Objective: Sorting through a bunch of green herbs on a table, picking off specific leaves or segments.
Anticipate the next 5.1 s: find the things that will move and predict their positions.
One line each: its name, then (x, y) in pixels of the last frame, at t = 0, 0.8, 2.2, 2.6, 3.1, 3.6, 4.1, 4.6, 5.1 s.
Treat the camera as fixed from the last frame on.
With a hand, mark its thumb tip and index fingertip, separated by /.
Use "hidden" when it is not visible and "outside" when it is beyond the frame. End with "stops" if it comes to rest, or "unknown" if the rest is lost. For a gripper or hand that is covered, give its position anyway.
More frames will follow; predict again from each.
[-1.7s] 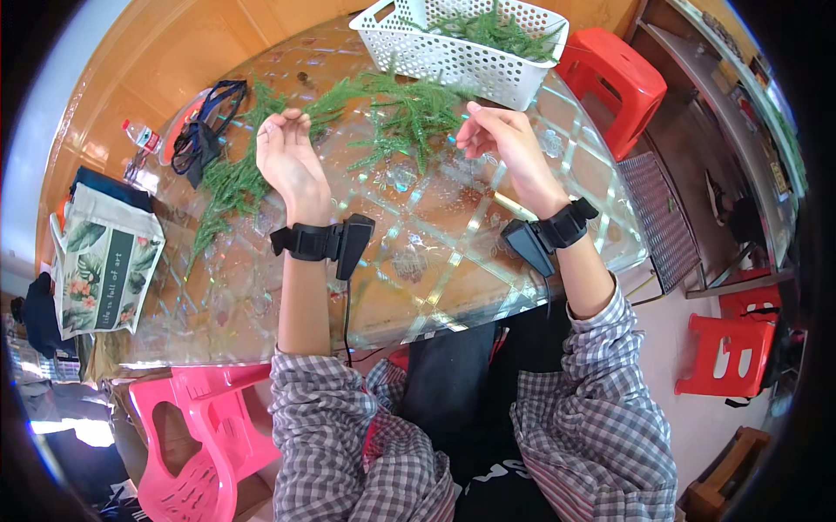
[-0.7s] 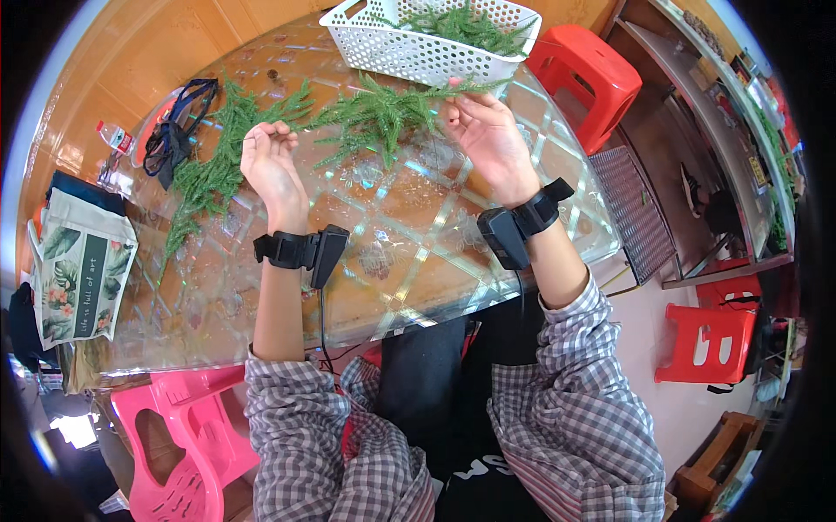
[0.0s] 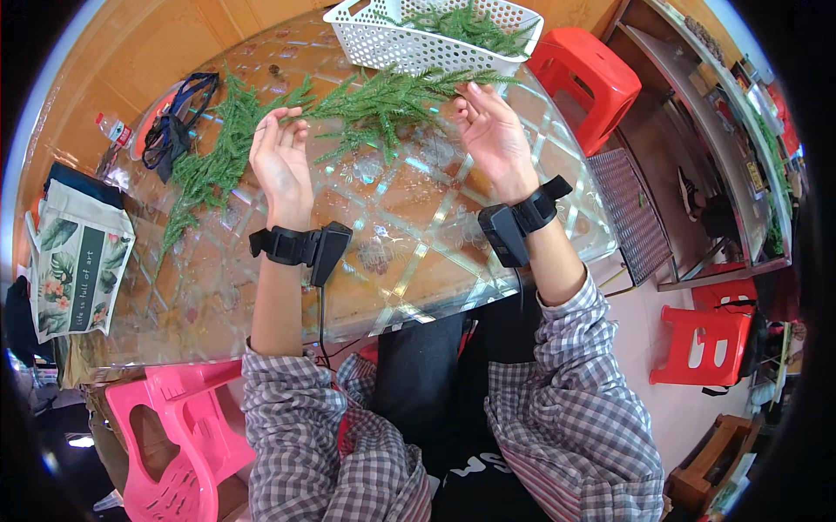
long green herb sprig: (389, 94) (399, 92) (399, 193) (398, 196) (396, 197) (396, 163) (398, 160) (398, 162) (397, 167)
left hand: (269, 118)/(282, 110) (292, 116)/(299, 104) (383, 143)/(392, 151) (391, 153)/(397, 159) (394, 154)/(402, 162) (364, 130)/(380, 140) (366, 136)/(379, 141) (373, 140)/(382, 151) (380, 144)/(385, 157)
right hand: (476, 91)/(479, 88) (485, 83)/(480, 81) (424, 143)/(425, 131) (417, 155)/(424, 138) (416, 158)/(420, 145) (426, 131)/(424, 122) stops

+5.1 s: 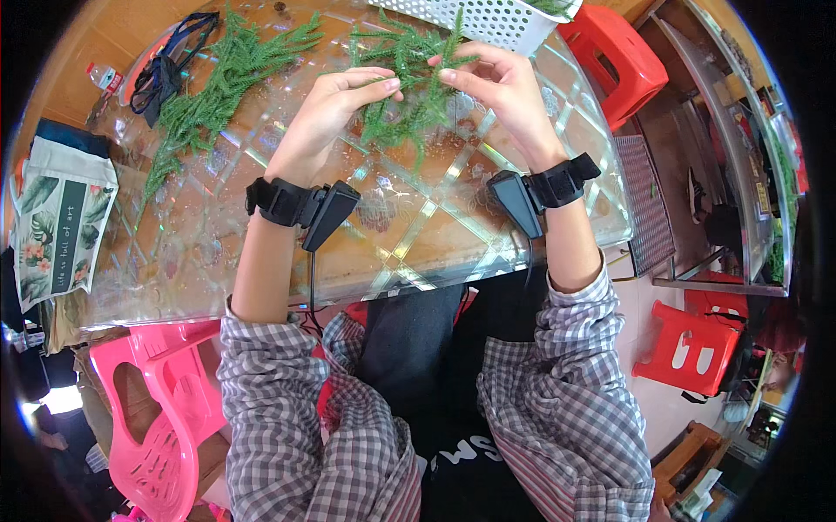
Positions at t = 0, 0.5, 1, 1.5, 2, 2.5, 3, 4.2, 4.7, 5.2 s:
left hand: (393, 85)/(396, 101) (398, 91)/(401, 101) (402, 92)/(404, 91) (399, 88)/(399, 81) (406, 88)/(394, 75) (408, 92)/(395, 77) (409, 95)/(404, 83) (402, 91)/(399, 77) (401, 89)/(399, 76) (400, 86)/(408, 73)
right hand: (447, 77)/(440, 64) (442, 80)/(438, 70) (445, 80)/(437, 73) (442, 88)/(432, 78) (444, 84)/(435, 74) (442, 78)/(442, 64) (439, 71)/(448, 54) (413, 94)/(444, 67) (429, 93)/(439, 65) (441, 95)/(436, 79)

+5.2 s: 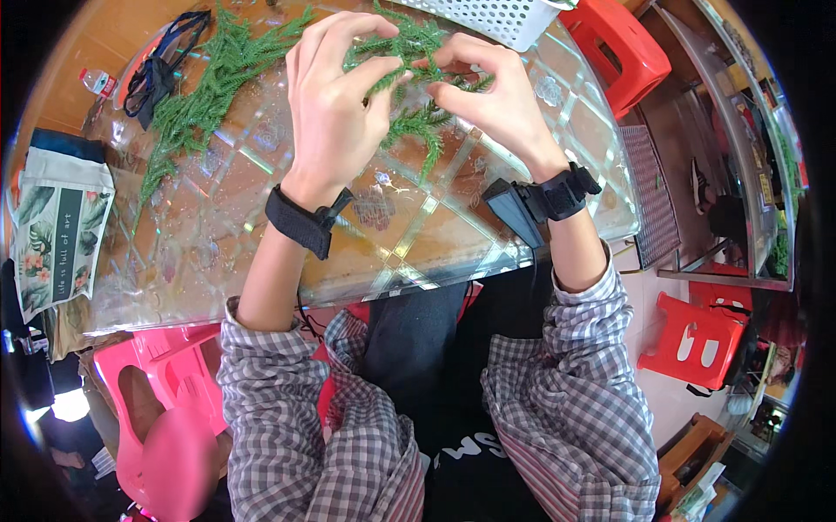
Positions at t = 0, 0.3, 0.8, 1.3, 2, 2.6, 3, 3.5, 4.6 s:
long green herb sprig: (415, 104) (417, 103) (423, 99) (435, 102) (426, 93) (429, 91) (418, 95) (419, 99) (393, 98)
left hand: (397, 77)/(405, 63) (399, 77)/(407, 61) (403, 72)/(408, 57) (408, 80)/(417, 67) (408, 79)/(407, 69) (394, 80)/(435, 61) (399, 82)/(421, 66) (400, 89)/(404, 81) (400, 68)/(403, 86)
right hand: (441, 86)/(434, 69) (445, 89)/(431, 78) (461, 78)/(441, 72) (471, 80)/(438, 74) (463, 73)/(433, 66) (453, 76)/(434, 69) (439, 86)/(420, 76) (433, 87)/(424, 71) (432, 84)/(419, 72)

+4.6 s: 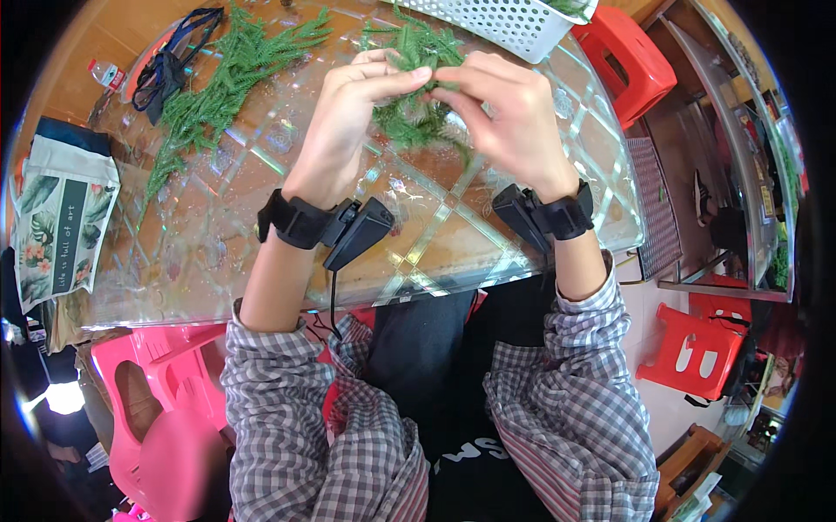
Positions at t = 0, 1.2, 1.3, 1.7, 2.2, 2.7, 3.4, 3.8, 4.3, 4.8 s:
long green herb sprig: (413, 104) (424, 84) (425, 84) (420, 80) (420, 79) (430, 89) (433, 88) (433, 87) (435, 81) (428, 99)
left hand: (421, 76)/(422, 93) (408, 82)/(405, 68) (405, 81)/(401, 70) (396, 77)/(391, 68) (395, 75)/(392, 66) (410, 83)/(402, 76) (415, 87)/(405, 81) (418, 87)/(407, 79) (416, 81)/(411, 72) (406, 83)/(413, 70)
right hand: (451, 93)/(440, 80) (454, 68)/(438, 79) (468, 52)/(447, 70) (460, 56)/(454, 77) (450, 79)/(451, 75) (454, 71)/(444, 40) (446, 88)/(437, 50) (449, 88)/(441, 64) (453, 78)/(452, 52) (448, 82)/(442, 63)

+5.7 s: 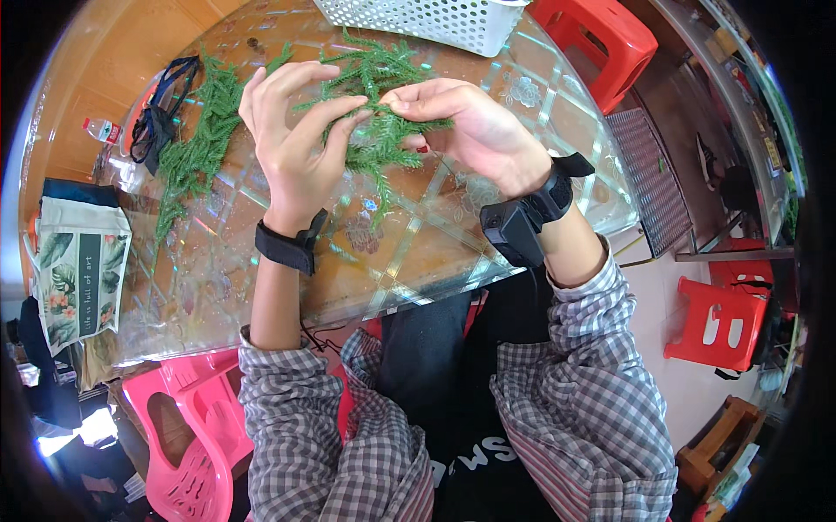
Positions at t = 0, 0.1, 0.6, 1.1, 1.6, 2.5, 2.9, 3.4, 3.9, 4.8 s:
long green herb sprig: (379, 138) (378, 138) (378, 133) (375, 137) (369, 139) (361, 151) (338, 160) (333, 109) (353, 103) (339, 99)
left hand: (353, 113)/(358, 101) (354, 114)/(360, 102) (344, 123)/(379, 106) (347, 126)/(378, 107) (363, 126)/(357, 118) (364, 170)/(358, 168) (337, 191)/(341, 180) (319, 86)/(301, 61) (333, 96)/(322, 83) (322, 94)/(308, 89)
right hand: (395, 103)/(377, 113) (397, 102)/(379, 112) (397, 106)/(382, 110) (399, 129)/(385, 134) (399, 125)/(387, 115) (410, 163)/(380, 152) (390, 181)/(358, 171) (356, 86)/(359, 97) (380, 89)/(375, 95) (354, 73)/(341, 28)

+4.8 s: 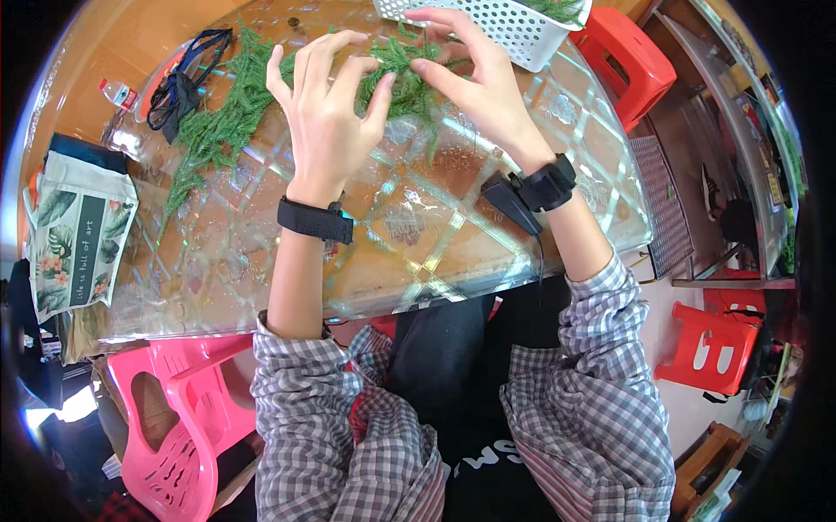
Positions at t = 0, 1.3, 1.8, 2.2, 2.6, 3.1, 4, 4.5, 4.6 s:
long green herb sprig: (404, 86) (411, 106) (418, 108) (415, 101) (419, 105) (416, 109) (418, 93) (410, 88) (406, 89)
left hand: (385, 79)/(374, 71) (383, 90)/(387, 91) (385, 94)/(388, 92) (391, 95)/(404, 80) (396, 102)/(413, 84) (388, 96)/(406, 82) (395, 100)/(405, 79) (389, 97)/(384, 79) (385, 98)/(379, 84)
right hand: (426, 64)/(418, 18) (425, 89)/(416, 91) (435, 84)/(418, 94) (428, 77)/(416, 84) (428, 78)/(417, 90) (425, 81)/(418, 88) (439, 69)/(420, 74) (434, 63)/(410, 58) (432, 65)/(406, 55)

